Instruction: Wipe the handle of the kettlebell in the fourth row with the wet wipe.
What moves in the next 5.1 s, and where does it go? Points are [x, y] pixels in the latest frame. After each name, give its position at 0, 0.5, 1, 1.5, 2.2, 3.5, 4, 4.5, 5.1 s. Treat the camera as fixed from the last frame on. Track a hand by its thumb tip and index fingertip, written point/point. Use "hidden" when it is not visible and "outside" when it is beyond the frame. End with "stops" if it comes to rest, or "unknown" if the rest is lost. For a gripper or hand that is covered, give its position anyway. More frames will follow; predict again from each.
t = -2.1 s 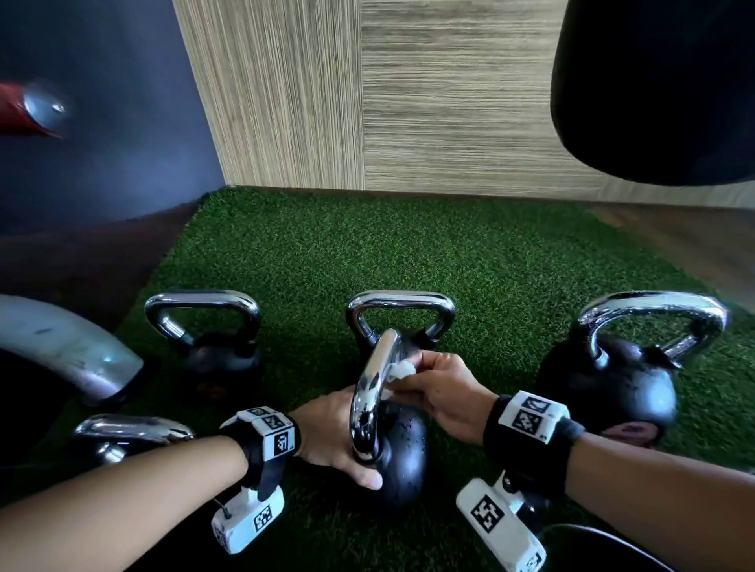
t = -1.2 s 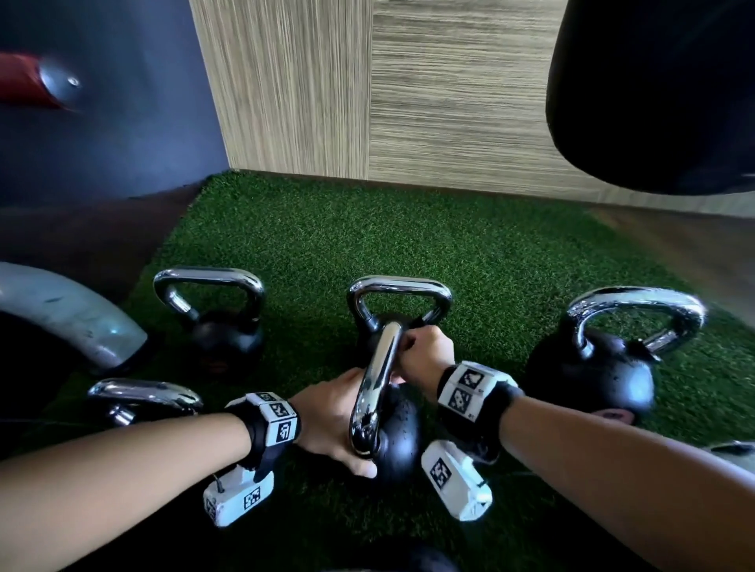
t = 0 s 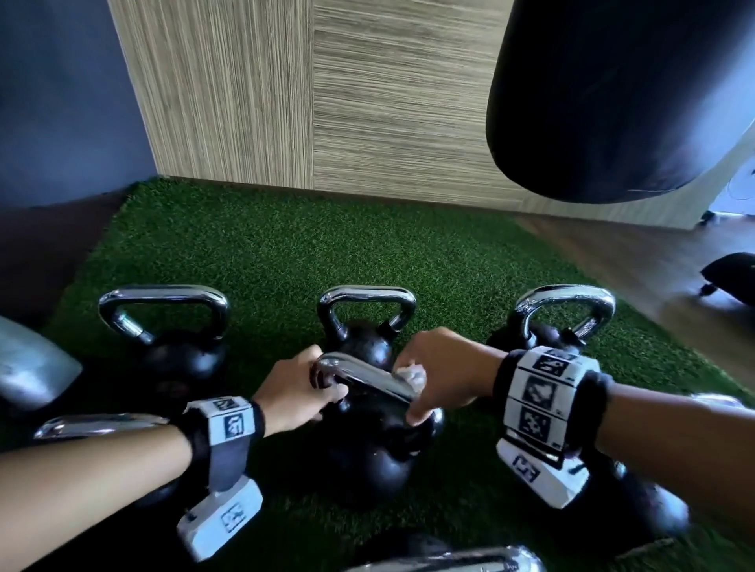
white wet wipe: [412, 377] [436, 371] [455, 375] [518, 515] outside outside [572, 538] outside outside
black kettlebell with chrome handle: [372, 427] [380, 436] [390, 449] [433, 502] stops
left hand: [346, 389]/[323, 381] [357, 432]/[345, 407] [308, 506]/[316, 494] outside outside outside outside/[401, 546] outside/[516, 570] outside/[454, 563]
right hand: [403, 419]/[402, 383] [425, 395]/[421, 382] [451, 403]/[429, 369] [522, 521]/[477, 504] outside/[489, 564] [508, 560]/outside [580, 555]/[585, 542] outside outside/[457, 568]

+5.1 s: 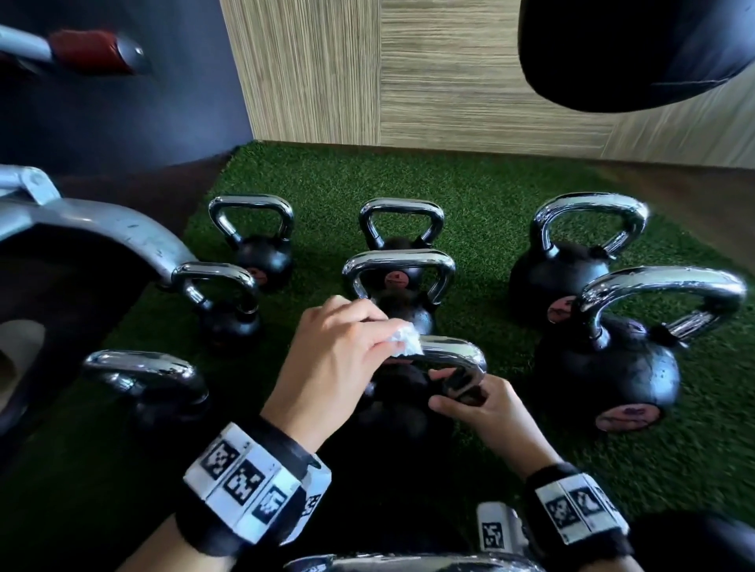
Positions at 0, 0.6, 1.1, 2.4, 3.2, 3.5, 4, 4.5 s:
white wet wipe: [406, 341] [319, 351] [332, 382] [391, 324] [397, 370] [399, 405] [400, 438] [364, 369]
left hand: [404, 343]/[409, 332] [317, 352]/[325, 365] [347, 393]/[342, 405] [401, 322]/[400, 331] [395, 380]/[390, 370] [398, 419]/[391, 404] [392, 437]/[391, 438] [365, 383]/[355, 365]
right hand: [430, 405]/[432, 377] [431, 410]/[436, 384] [430, 414]/[437, 384] [405, 400]/[412, 358] [406, 402]/[413, 360] [407, 402]/[415, 359] [409, 401]/[415, 362] [435, 365]/[437, 340]

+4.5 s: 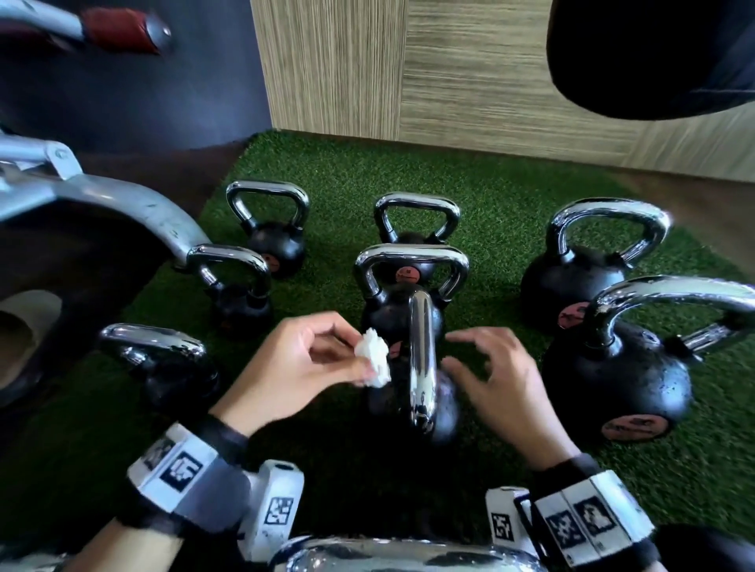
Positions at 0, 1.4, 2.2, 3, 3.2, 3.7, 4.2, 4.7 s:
white wet wipe: [373, 359] hidden [433, 288] [421, 391] [416, 419] [414, 421] [417, 379] [438, 333]
black kettlebell with chrome handle: [415, 377] [421, 381] [420, 374] [412, 361] [411, 366] [409, 373] [411, 378] [415, 379]
left hand: [374, 372]/[364, 353] [439, 454]/[421, 346] [423, 439]/[422, 345] [398, 432]/[411, 380] [399, 444]/[408, 378] [407, 455]/[432, 374] [412, 458]/[440, 379] [402, 449]/[415, 361]
right hand: [443, 360]/[446, 336] [421, 336]/[423, 331] [442, 302]/[440, 283] [418, 391]/[418, 384] [412, 424]/[417, 416] [403, 408]/[397, 416] [414, 367]/[401, 363] [417, 357]/[441, 348]

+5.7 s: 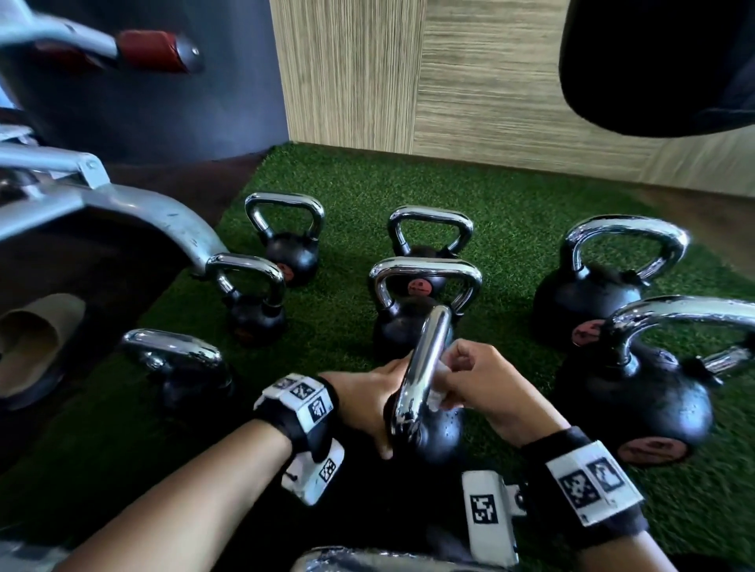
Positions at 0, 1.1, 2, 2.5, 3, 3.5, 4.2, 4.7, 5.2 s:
white wet wipe: [438, 387] [495, 385] [502, 360] [529, 501] [561, 556] outside outside outside outside
black kettlebell with chrome handle: [422, 395] [417, 388] [401, 404] [407, 402] stops
left hand: [399, 457]/[426, 387] [380, 348]/[376, 329] [362, 394]/[357, 346] [318, 560]/[355, 539] outside outside outside outside outside
right hand: [431, 382]/[441, 374] [463, 399]/[490, 389] [493, 388]/[473, 361] [513, 521]/[491, 448] [536, 564]/[530, 499] outside/[432, 564] outside outside outside

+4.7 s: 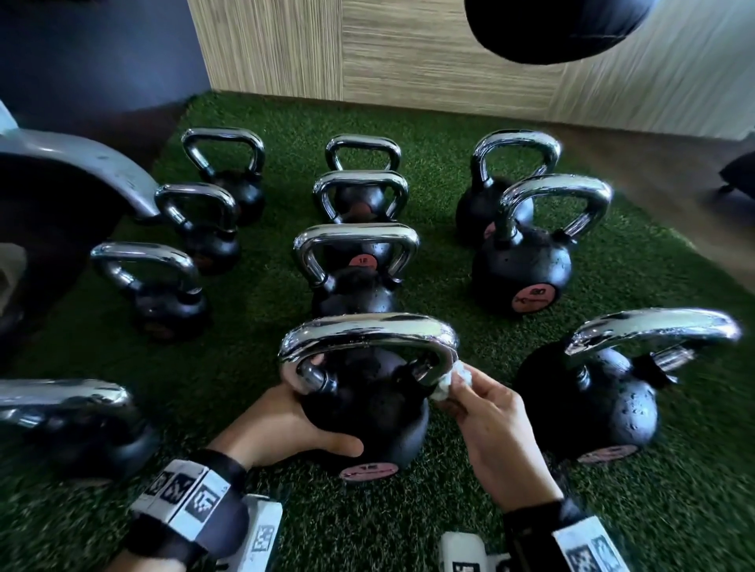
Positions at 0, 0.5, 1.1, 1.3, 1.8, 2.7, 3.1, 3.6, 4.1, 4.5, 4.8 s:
white wet wipe: [451, 380] [440, 394] [367, 325] [377, 306] [349, 321] [277, 384] [343, 312] [348, 323] [361, 310] [365, 345] [366, 401]
larger black kettlebell with chrome handle: [368, 396] [368, 396] [368, 396] [368, 396] [368, 396] [368, 396] [376, 385] [369, 381] [372, 381] stops
left hand: [363, 461]/[360, 391] [377, 379]/[393, 395] [356, 327]/[365, 300] [372, 316]/[376, 291] [342, 347]/[340, 315] [304, 400]/[292, 383] [345, 329]/[335, 316] [348, 326]/[345, 316] [357, 314]/[351, 296] [364, 352]/[365, 330] [372, 404]/[379, 404]
right hand: [451, 371]/[430, 360] [443, 407]/[451, 385] [465, 365]/[488, 317] [408, 395]/[414, 354] [407, 377]/[409, 363] [401, 388]/[410, 367] [449, 467]/[410, 417] [373, 366]/[377, 345] [383, 371]/[375, 345] [377, 368]/[378, 343] [380, 371]/[377, 352]

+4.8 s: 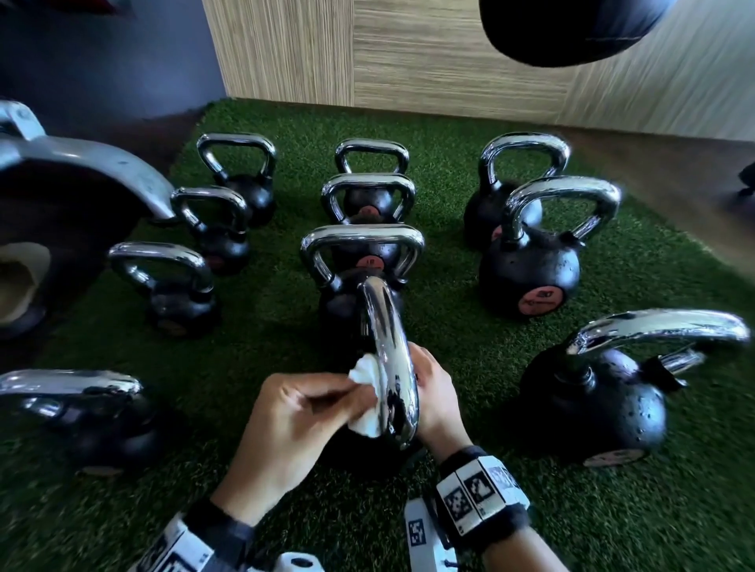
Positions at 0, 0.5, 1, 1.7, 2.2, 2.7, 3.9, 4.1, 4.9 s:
white wet wipe: [367, 395] [369, 431] [341, 360] [376, 330] [434, 334] [408, 335] [403, 303] [383, 355] [369, 433]
left hand: [373, 398]/[380, 398] [371, 441]/[377, 428] [340, 365]/[353, 364] [377, 316]/[389, 324] [400, 476]/[368, 342] [385, 438]/[383, 337] [379, 446]/[370, 332] [375, 442]/[368, 337] [387, 439]/[371, 331]
right hand: [384, 369]/[381, 350] [391, 367]/[386, 345] [438, 329]/[433, 315] [384, 343]/[384, 313] [444, 350]/[444, 328] [406, 345]/[416, 336] [414, 309]/[403, 284] [390, 364]/[380, 339] [374, 435]/[365, 421]

